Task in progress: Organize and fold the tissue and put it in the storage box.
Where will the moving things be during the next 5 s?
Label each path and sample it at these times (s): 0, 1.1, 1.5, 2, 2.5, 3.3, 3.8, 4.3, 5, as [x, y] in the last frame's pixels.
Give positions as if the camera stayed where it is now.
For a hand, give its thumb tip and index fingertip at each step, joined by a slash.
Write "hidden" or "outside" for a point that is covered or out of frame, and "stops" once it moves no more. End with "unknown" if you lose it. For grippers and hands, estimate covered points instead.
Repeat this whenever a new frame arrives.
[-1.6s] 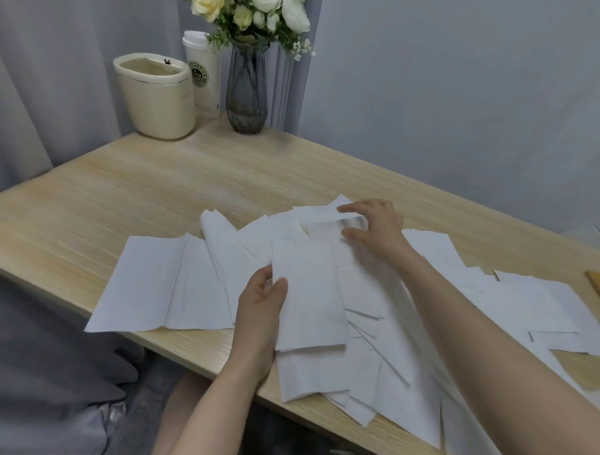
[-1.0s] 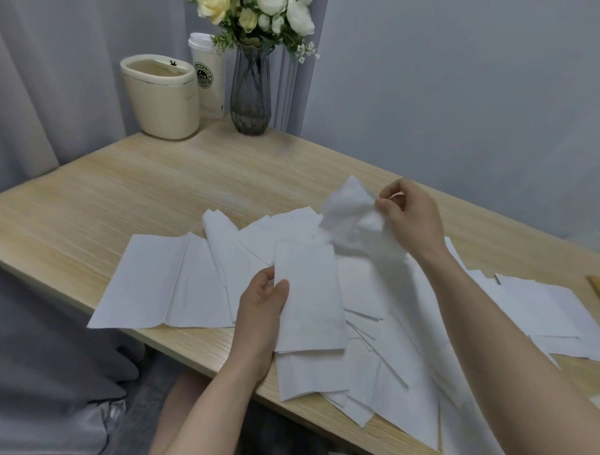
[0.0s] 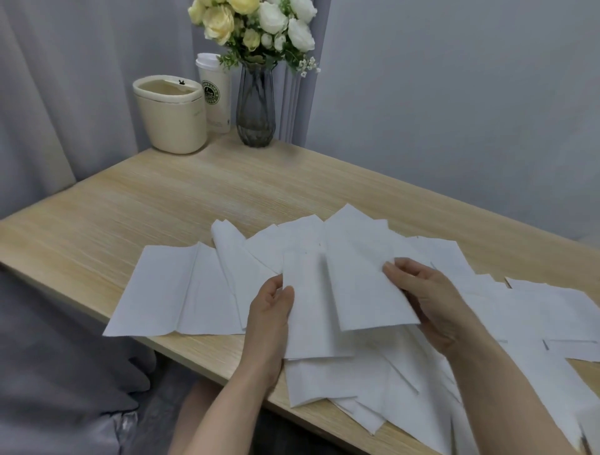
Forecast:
folded white tissue stack: [309, 308] [321, 307] [346, 314] [398, 299] [456, 312] outside outside outside outside
folded white tissue: [367, 280] [321, 302] [346, 308] [397, 296] [456, 309] outside outside outside outside
left hand: [290, 287]/[300, 277] [290, 283]/[304, 277] [328, 277]/[347, 270] [390, 277]/[400, 260] [446, 290]/[414, 250] outside outside outside outside
right hand: [380, 269]/[376, 270] [339, 292]/[333, 294] [378, 285]/[384, 255] [450, 311]/[482, 270] [519, 353]/[530, 318] outside outside outside outside

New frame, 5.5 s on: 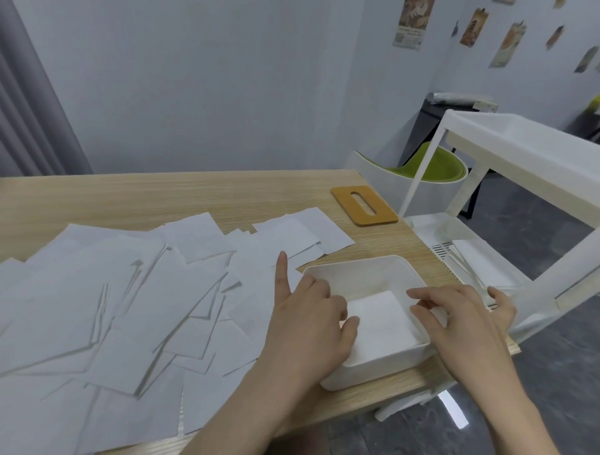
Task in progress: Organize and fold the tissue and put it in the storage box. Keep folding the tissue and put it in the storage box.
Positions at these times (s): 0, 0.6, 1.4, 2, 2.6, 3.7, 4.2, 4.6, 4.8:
left hand: [359, 300]/[347, 302] [236, 306]/[235, 274] outside outside outside outside outside outside outside
right hand: [413, 307]/[403, 295] [316, 290]/[308, 277] [97, 329]/[78, 305] outside outside outside outside outside outside

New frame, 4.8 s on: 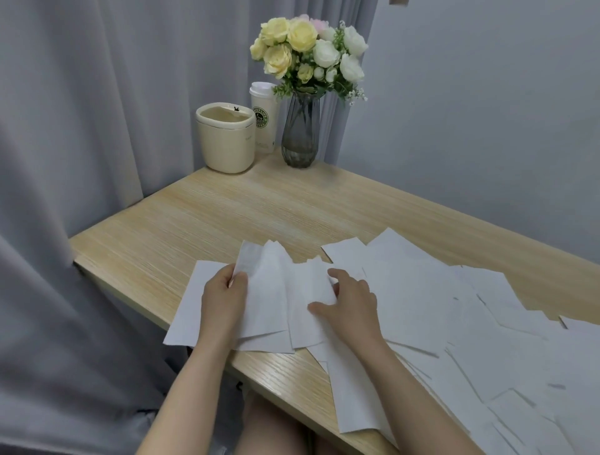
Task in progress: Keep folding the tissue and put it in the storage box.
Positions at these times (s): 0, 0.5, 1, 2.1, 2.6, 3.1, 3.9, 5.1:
folded white tissue: [261, 293] [278, 281] [330, 288] [351, 316] [355, 318] [319, 300] [254, 290] [354, 307]
folded white tissue: [309, 302] [368, 294] [395, 282] [364, 314] [361, 318] [321, 300] [255, 288] [362, 309]
folded white tissue: [277, 258] [277, 258] [277, 258] [277, 258] [277, 258] [277, 258] [293, 274] [421, 307]
left hand: [240, 274]/[253, 279] [256, 267]/[268, 275] [322, 276]/[325, 290] [340, 289]/[353, 301] [341, 296]/[354, 289] [301, 283]/[311, 274] [232, 272]/[243, 265] [345, 293]/[359, 284]
right hand: [313, 298]/[329, 266] [397, 287]/[387, 287] [422, 284]/[415, 278] [393, 308]/[390, 281] [391, 311]/[387, 289] [359, 292]/[356, 277] [286, 271]/[306, 243] [425, 320]/[435, 310]

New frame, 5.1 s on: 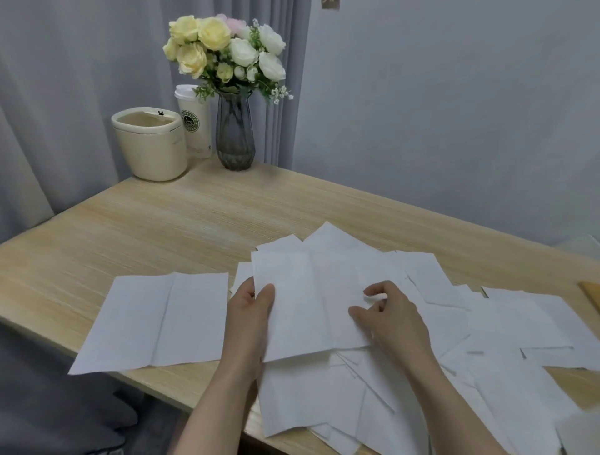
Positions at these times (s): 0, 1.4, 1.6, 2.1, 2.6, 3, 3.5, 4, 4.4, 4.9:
folded white tissue: [291, 305] [361, 332] [353, 331] [350, 356] [352, 373] [341, 347] [354, 344] [368, 341] [380, 339] [416, 318]
folded white tissue: [291, 305] [362, 330] [353, 329] [350, 356] [352, 373] [341, 347] [354, 344] [368, 341] [380, 339] [416, 318]
folded white tissue: [345, 296] [409, 293] [404, 279] [366, 303] [374, 311] [381, 324] [363, 325] [363, 330] [381, 335] [419, 315]
left hand: [271, 292]/[284, 281] [343, 308]/[352, 292] [333, 309]/[343, 290] [348, 307]/[345, 290] [359, 321]/[351, 294] [335, 310]/[341, 293] [337, 298]/[344, 291] [328, 299]/[343, 289] [352, 307]/[367, 290] [383, 297]/[358, 263]
right hand: [353, 308]/[363, 297] [419, 314]/[418, 303] [425, 301]/[415, 291] [391, 320]/[385, 315] [409, 314]/[405, 316] [409, 332]/[407, 333] [391, 343]/[392, 347] [388, 345]/[387, 348] [403, 335]/[418, 298] [456, 375]/[478, 318]

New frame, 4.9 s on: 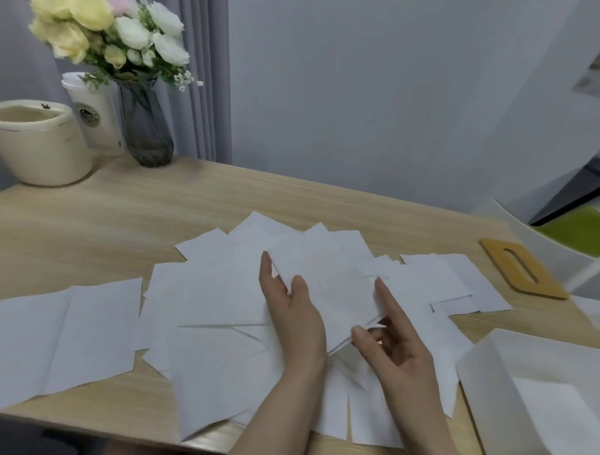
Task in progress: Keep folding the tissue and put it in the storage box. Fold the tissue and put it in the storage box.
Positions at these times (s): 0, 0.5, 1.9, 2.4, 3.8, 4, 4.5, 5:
folded white tissue: [328, 293] [404, 298] [560, 416] [552, 418] [552, 418] hidden hidden hidden
folded white tissue: [328, 293] [404, 298] [560, 416] [552, 418] [552, 418] hidden hidden hidden
folded white tissue: [328, 289] [404, 296] [560, 414] [552, 418] [552, 418] hidden hidden hidden
folded white tissue: [225, 296] [225, 296] [225, 296] [225, 296] [225, 296] [225, 296] [258, 303] [288, 309]
left hand: [296, 277]/[269, 247] [367, 278]/[360, 241] [548, 376]/[536, 387] [552, 384]/[533, 385] [238, 296]/[239, 269] [238, 296]/[240, 272] [237, 297]/[242, 275] [240, 297]/[240, 270]
right hand: [352, 338]/[371, 282] [466, 317]/[451, 283] outside outside [315, 308]/[313, 283] [284, 288]/[285, 259] [261, 275]/[262, 261] [318, 288]/[308, 283]

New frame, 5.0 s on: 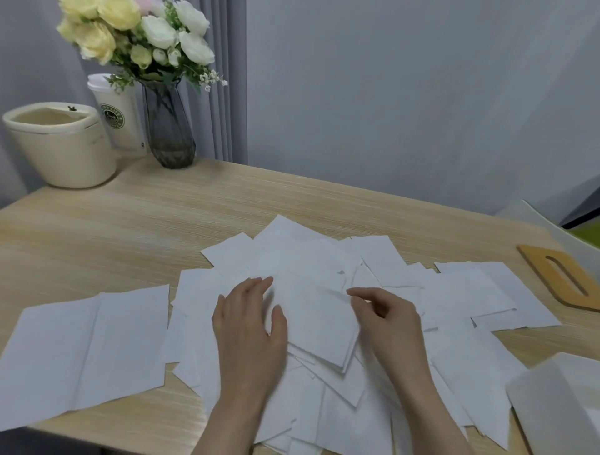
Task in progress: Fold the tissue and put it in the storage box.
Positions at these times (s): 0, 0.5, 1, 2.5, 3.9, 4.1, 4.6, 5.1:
folded white tissue: [314, 317] [322, 326] [336, 289] [306, 311] stops
folded white tissue: hidden hidden [331, 351] [350, 332] [373, 336] [375, 343] [387, 328] [395, 322]
left hand: [274, 308]/[272, 279] [288, 312]/[287, 291] [306, 300]/[308, 283] [284, 306]/[286, 286] [278, 305]/[279, 284] stops
right hand: [356, 300]/[345, 295] [357, 326]/[359, 322] [368, 305]/[371, 303] [354, 329]/[349, 317] [399, 344]/[410, 357] [400, 345]/[410, 354] [404, 346]/[411, 358] [418, 341]/[411, 343]

